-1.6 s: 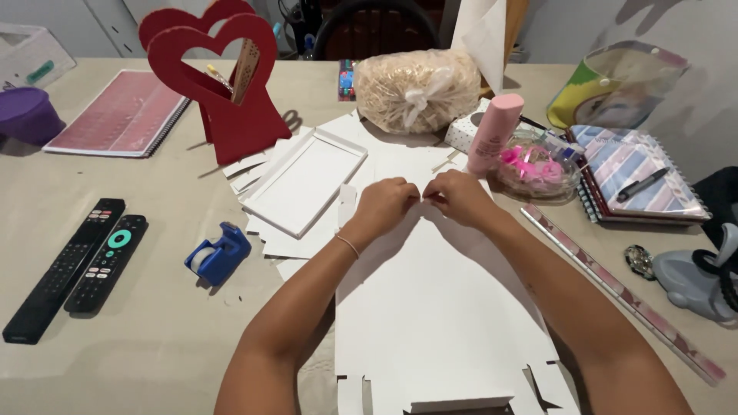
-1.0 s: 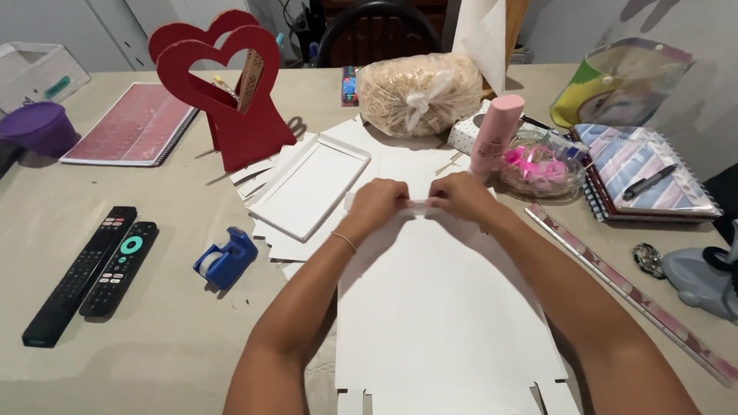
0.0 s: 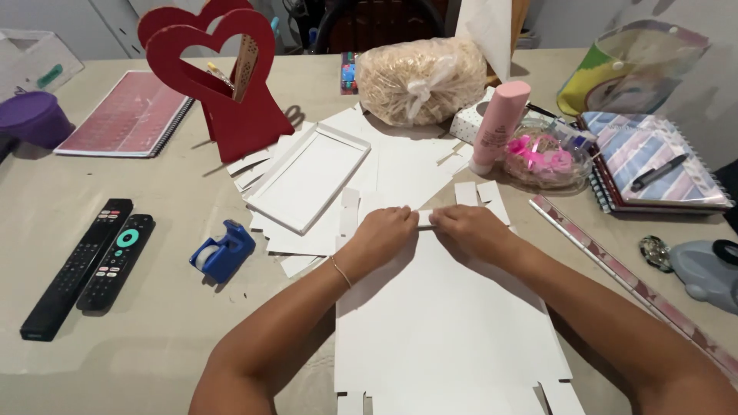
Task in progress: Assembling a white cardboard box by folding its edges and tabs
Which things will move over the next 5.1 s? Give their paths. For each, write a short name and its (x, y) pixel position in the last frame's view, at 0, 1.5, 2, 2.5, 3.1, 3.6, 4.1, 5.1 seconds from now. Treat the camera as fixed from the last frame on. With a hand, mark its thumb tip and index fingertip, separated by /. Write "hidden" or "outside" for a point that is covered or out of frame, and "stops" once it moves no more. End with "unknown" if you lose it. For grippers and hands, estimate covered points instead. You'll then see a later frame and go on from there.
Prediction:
white cardboard box blank: (441, 309) (435, 310) (435, 310) (435, 313) (435, 313) (437, 315) (435, 314) (458, 268)
left hand: (408, 230)/(413, 220) (411, 219)/(407, 214) (403, 215)/(409, 206) (404, 232)/(406, 232) (410, 234)/(405, 225) (416, 228)/(404, 212) (398, 230)/(387, 222) (371, 233)/(361, 228)
right hand: (436, 233)/(433, 221) (434, 223)/(428, 215) (445, 218)/(436, 204) (433, 230)/(432, 230) (438, 228)/(436, 223) (431, 226)/(438, 215) (454, 229)/(473, 225) (508, 194)/(507, 182)

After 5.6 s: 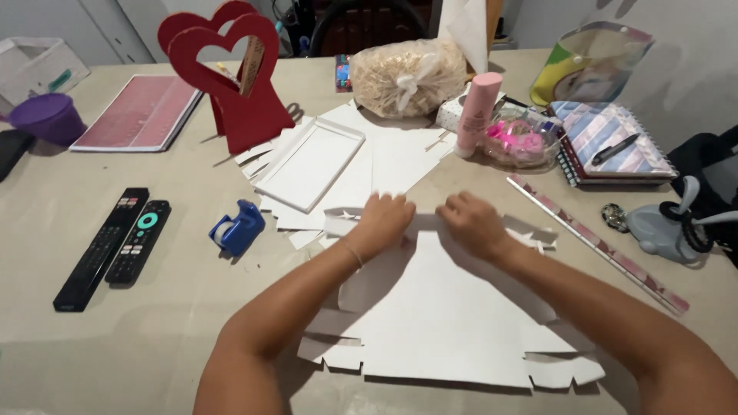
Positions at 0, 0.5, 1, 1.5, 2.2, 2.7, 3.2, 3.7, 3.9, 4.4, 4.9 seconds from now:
left hand: (403, 235)/(408, 210) (400, 245)/(405, 238) (401, 240)/(408, 236) (397, 241)/(408, 234) (379, 236)/(383, 233) (369, 248)/(385, 239) (394, 244)/(406, 240) (415, 242)/(418, 240) (414, 239)/(418, 235) (405, 211)/(410, 208) (412, 227)/(417, 207)
right hand: (445, 212)/(444, 214) (440, 250)/(439, 248) (443, 236)/(444, 239) (436, 248)/(440, 246) (465, 244)/(458, 240) (480, 249)/(475, 243) (457, 248)/(453, 240) (443, 242)/(443, 239) (442, 243)/(442, 235) (464, 211)/(462, 206) (428, 231)/(430, 213)

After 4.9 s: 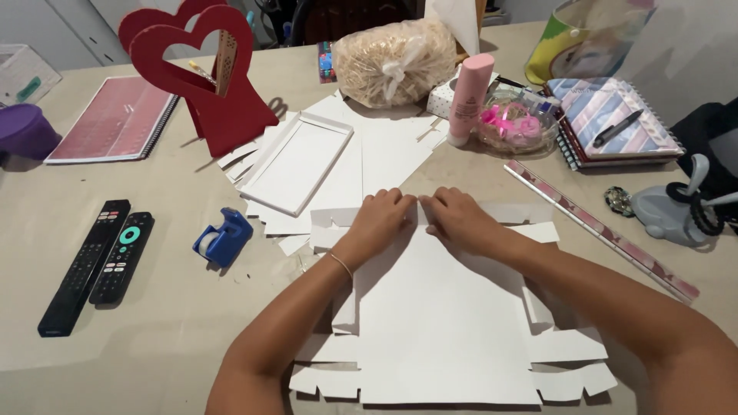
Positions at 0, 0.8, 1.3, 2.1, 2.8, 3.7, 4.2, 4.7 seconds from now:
white cardboard box blank: (439, 302) (443, 303) (447, 313) (440, 305) (426, 250) (425, 260) stops
left hand: (407, 222)/(412, 201) (393, 223)/(400, 201) (369, 232)/(378, 215) (385, 216)/(383, 215) (380, 179)/(378, 175) (392, 180)/(392, 182) (399, 187)/(395, 187) (398, 193)/(397, 188)
right hand: (424, 226)/(426, 207) (441, 224)/(436, 207) (478, 223)/(470, 206) (472, 212)/(469, 205) (462, 173)/(462, 169) (446, 182)/(445, 181) (420, 184)/(421, 184) (415, 190)/(422, 190)

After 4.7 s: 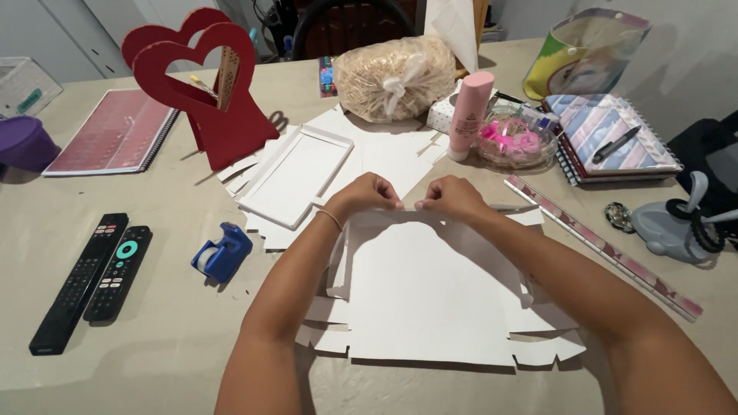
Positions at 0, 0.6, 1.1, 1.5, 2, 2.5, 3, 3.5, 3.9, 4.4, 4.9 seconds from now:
white cardboard box blank: (429, 281) (428, 281) (430, 282) (431, 282) (433, 282) (390, 194) (423, 232) (425, 251) (429, 270) (425, 279) (426, 278)
left hand: (401, 210)/(400, 205) (402, 208)/(398, 203) (382, 204)/(380, 199) (370, 213)/(374, 205) (412, 208)/(410, 201) (309, 161)/(305, 164) (383, 312)/(367, 318) (379, 202)/(385, 178) (396, 193)/(394, 196) (400, 209)/(398, 206) (403, 205)/(402, 206)
right hand: (419, 207)/(426, 207) (456, 203)/(458, 202) (472, 204)/(473, 201) (473, 207)/(474, 204) (481, 201)/(480, 185) (495, 229)/(500, 241) (474, 162)/(470, 145) (437, 166)/(433, 166) (433, 200)/(427, 189) (426, 207)/(428, 204) (423, 201)/(421, 199)

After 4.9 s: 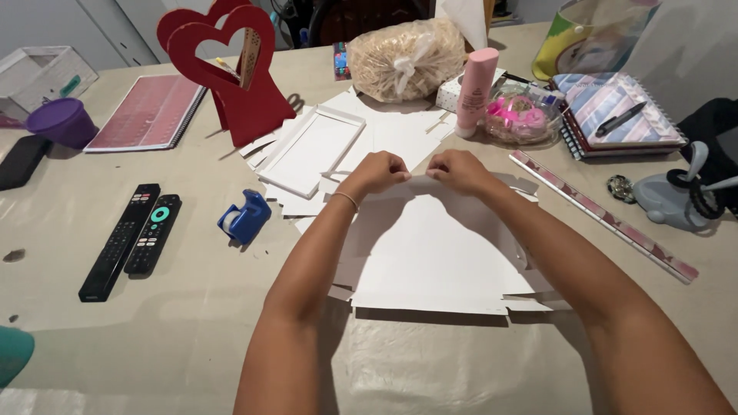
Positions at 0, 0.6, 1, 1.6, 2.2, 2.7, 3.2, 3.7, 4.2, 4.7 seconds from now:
left hand: (408, 176)/(407, 177) (409, 181)/(407, 179) (392, 179)/(387, 178) (391, 185)/(388, 182) (380, 178)/(376, 175) (378, 194)/(379, 185) (382, 186)/(376, 182) (391, 182)/(388, 180) (409, 174)/(403, 174) (411, 181)/(407, 175)
right hand: (427, 172)/(425, 171) (424, 183)/(426, 181) (447, 178)/(449, 175) (447, 184)/(449, 181) (471, 174)/(475, 170) (472, 186)/(472, 178) (474, 180)/(481, 176) (452, 179)/(458, 178) (443, 175)/(449, 177) (438, 181)/(439, 175)

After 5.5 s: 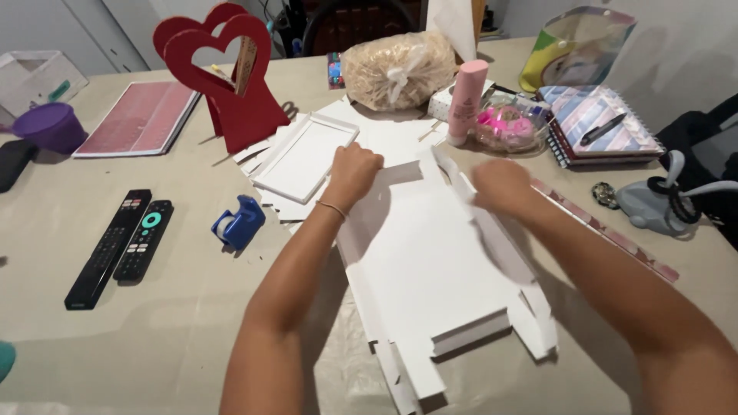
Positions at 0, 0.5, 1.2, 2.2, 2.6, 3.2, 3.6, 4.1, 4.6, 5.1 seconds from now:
white cardboard box blank: (427, 256) (438, 266) (439, 273) (438, 268) (437, 266) (437, 268) (440, 267) (441, 266) (420, 241) (431, 215)
left hand: (374, 167)/(376, 169) (398, 173)/(398, 176) (399, 203)/(401, 200) (400, 181)/(405, 178) (407, 182)/(406, 185) (389, 182)/(393, 182) (388, 185)/(390, 183) (394, 190)/(396, 179) (358, 160)/(355, 159) (355, 182)/(328, 155)
right hand: (475, 199)/(481, 188) (426, 176)/(424, 170) (424, 194)/(423, 193) (428, 181)/(422, 174) (419, 183)/(422, 184) (432, 179)/(433, 180) (440, 178)/(440, 177) (460, 185)/(451, 167) (491, 221)/(488, 180) (465, 152)/(464, 142)

